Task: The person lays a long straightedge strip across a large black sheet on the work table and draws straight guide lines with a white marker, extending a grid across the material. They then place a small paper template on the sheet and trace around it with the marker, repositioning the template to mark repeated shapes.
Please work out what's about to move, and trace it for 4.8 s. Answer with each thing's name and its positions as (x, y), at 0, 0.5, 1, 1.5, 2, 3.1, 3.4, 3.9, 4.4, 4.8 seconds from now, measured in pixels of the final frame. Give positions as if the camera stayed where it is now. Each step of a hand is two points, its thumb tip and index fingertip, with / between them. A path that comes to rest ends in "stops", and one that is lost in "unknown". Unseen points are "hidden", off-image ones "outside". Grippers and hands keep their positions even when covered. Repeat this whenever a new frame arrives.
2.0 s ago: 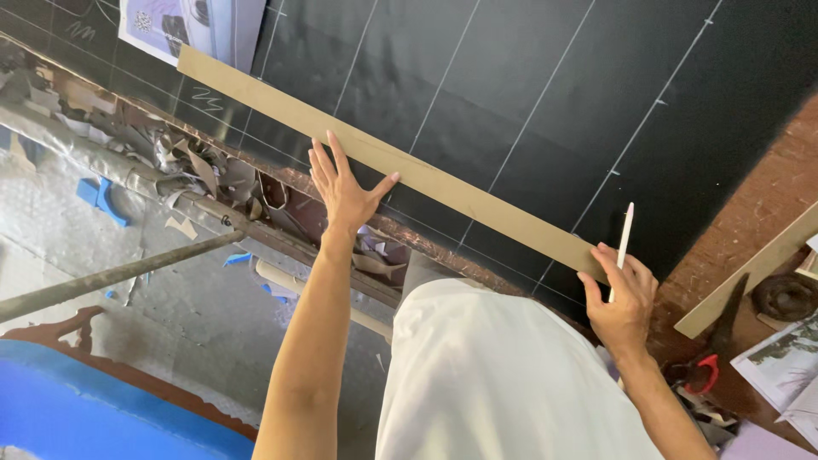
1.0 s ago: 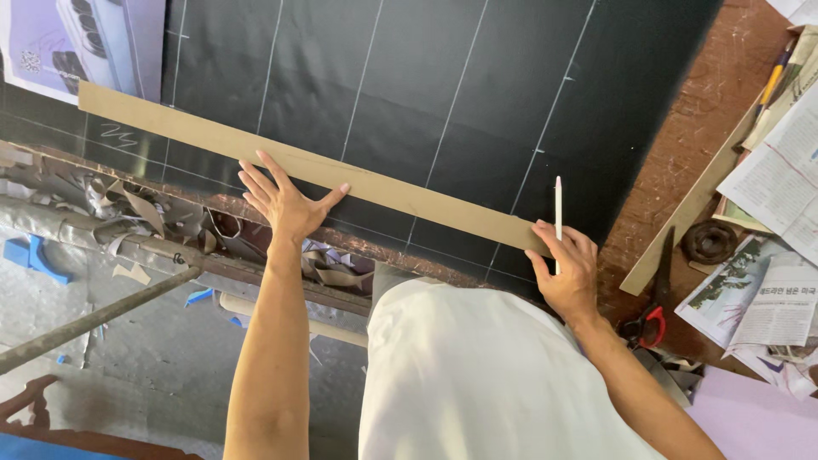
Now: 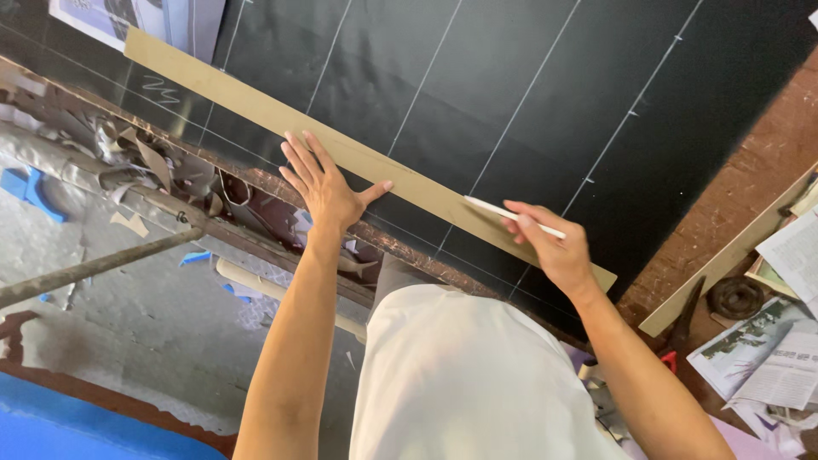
long tan straightedge strip: (371, 165) (332, 149) (303, 134) (349, 153) (361, 155) (389, 93) (383, 92) (386, 92) (386, 91) (410, 99)
white marker pen: (514, 217) (462, 180) (254, 72) (610, 266) (600, 245) (625, 189) (624, 191) (623, 191) (623, 194) (587, 169)
left hand: (393, 185)/(304, 135) (400, 192)/(306, 138) (401, 191)/(307, 137) (397, 188)/(306, 138) (390, 178)/(309, 131) (411, 114)/(326, 63) (414, 115)/(327, 64) (415, 114)/(325, 60) (421, 120)/(326, 66) (422, 116)/(314, 57)
right hand: (523, 220)/(510, 205) (464, 178)/(453, 171) (250, 63)/(249, 67) (611, 270)/(601, 251) (566, 282)/(585, 249) (594, 223)/(609, 188) (592, 223)/(606, 190) (591, 223)/(606, 191) (595, 226)/(607, 197) (569, 179)/(579, 173)

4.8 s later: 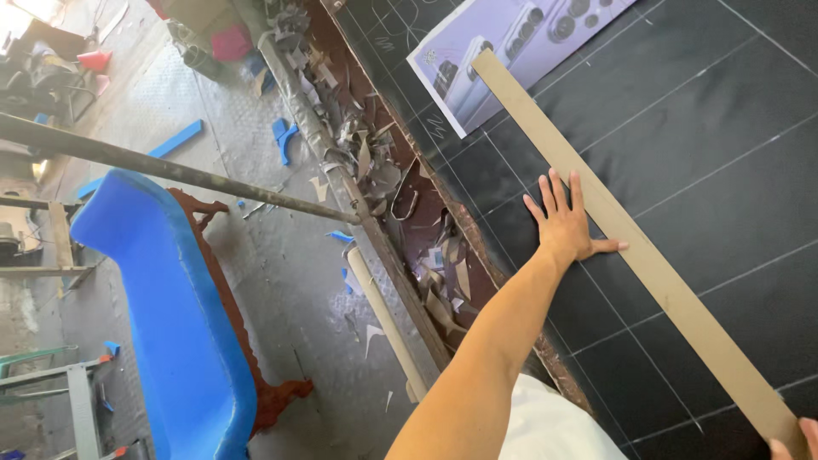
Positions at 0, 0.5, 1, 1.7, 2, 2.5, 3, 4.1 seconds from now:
long tan straightedge strip: (620, 230) (618, 227) (607, 217) (582, 188) (619, 234) (612, 221) (631, 221) (683, 190)
white marker pen: (797, 398) (756, 341) (700, 271) (565, 112) (735, 297) outside outside outside
left hand: (631, 251)/(569, 167) (626, 253)/(575, 174) (631, 260)/(573, 179) (619, 257)/(580, 181) (633, 265)/(577, 186) (626, 256)/(572, 178) (628, 250)/(582, 173) (689, 217)/(630, 141)
right hand: (753, 394)/(769, 396) (775, 344)/(754, 333) (711, 275)/(698, 263) (566, 106)/(561, 107) (736, 295)/(725, 289) outside outside outside

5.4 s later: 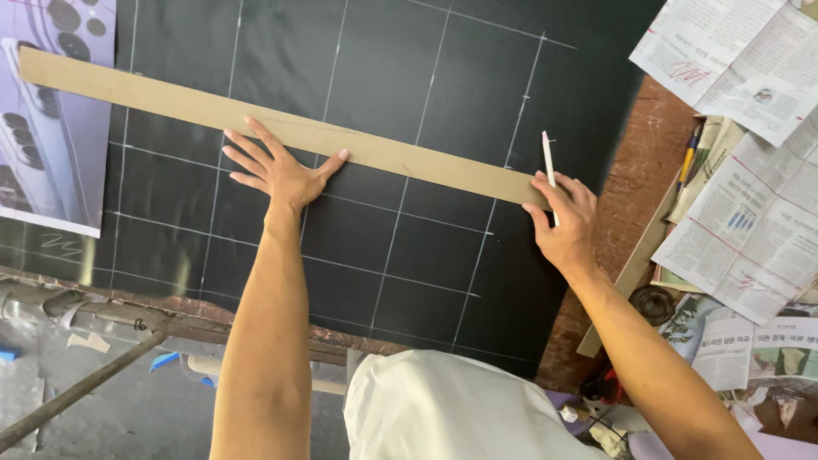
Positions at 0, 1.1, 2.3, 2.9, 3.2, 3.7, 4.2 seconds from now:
long tan straightedge strip: (307, 134) (302, 134) (285, 133) (312, 141) (303, 142) (316, 141) (318, 145)
white marker pen: (551, 176) (424, 153) (385, 126) (540, 175) (433, 132) (541, 175) (549, 169)
left hand: (347, 156)/(243, 121) (360, 158)/(249, 127) (365, 159)/(252, 129) (358, 166)/(251, 131) stops
right hand: (526, 206)/(535, 181) (431, 156)/(418, 147) (388, 128)/(379, 124) (541, 177)/(539, 173) (437, 135)/(433, 141) (507, 210)/(516, 174) (538, 189)/(531, 163)

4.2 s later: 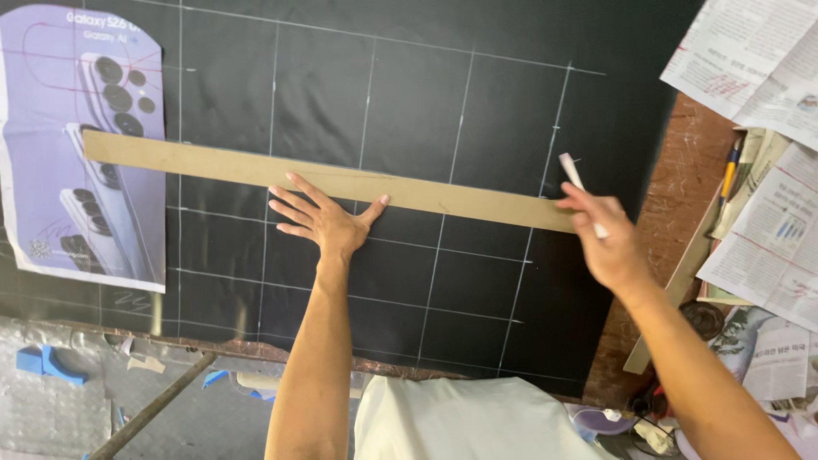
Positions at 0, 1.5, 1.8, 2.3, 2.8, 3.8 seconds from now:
long tan straightedge strip: (351, 183) (344, 182) (353, 182) (350, 187) (342, 205) (346, 208)
white marker pen: (583, 195) (606, 203) (621, 204) (588, 181) (577, 220) (572, 210)
left hand: (386, 201)/(287, 179) (392, 200)/(289, 179) (388, 196)/(286, 175) (362, 188)/(280, 178) (345, 206)/(295, 196) (350, 219)/(296, 214)
right hand: (573, 216)/(564, 190) (596, 197)/(589, 191) (572, 240)/(589, 205) (565, 230)/(573, 213) (560, 255)/(562, 239) (552, 262)/(554, 227)

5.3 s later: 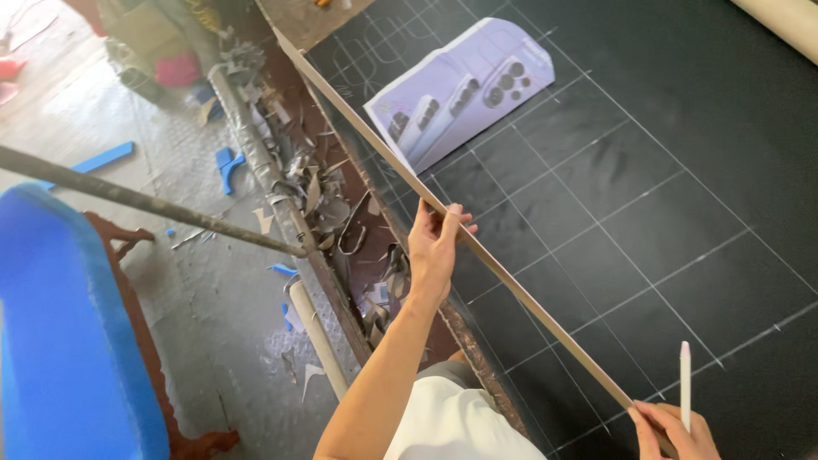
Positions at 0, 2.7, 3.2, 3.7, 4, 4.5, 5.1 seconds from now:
long tan straightedge strip: (458, 230) (243, 325) (264, 299) (459, 224) (557, 234) (630, 237) (626, 223)
white marker pen: (685, 386) hidden hidden (677, 344) (748, 451) outside outside
left hand: (456, 207)/(453, 198) (191, 347)/(201, 289) (238, 309)/(224, 269) (409, 205)/(428, 198) (525, 194)/(541, 196) (580, 197)/(575, 208) (603, 215)/(566, 164)

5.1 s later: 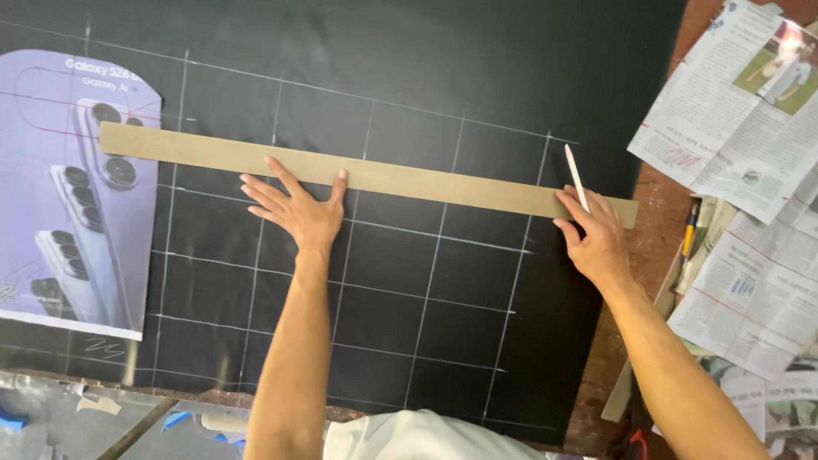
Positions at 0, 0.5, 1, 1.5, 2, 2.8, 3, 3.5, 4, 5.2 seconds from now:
white marker pen: (578, 181) (574, 189) (570, 190) (569, 186) (570, 187) (570, 187) (573, 184) (437, 141) (211, 108) (562, 179)
left hand: (346, 176)/(266, 160) (351, 171)/(263, 153) (358, 184)/(264, 158) (361, 180)/(264, 157) (364, 179)/(267, 157) (365, 180)/(265, 158) (366, 180)/(267, 159) (368, 178)/(266, 158) (371, 176)/(271, 159) (372, 184)/(273, 161)
right hand: (558, 223)/(561, 194) (552, 227)/(553, 201) (551, 226)/(553, 201) (550, 224)/(549, 199) (551, 222)/(550, 199) (554, 223)/(553, 200) (554, 226)/(554, 195) (441, 136)/(423, 128) (207, 108)/(201, 104) (556, 177)/(559, 187)

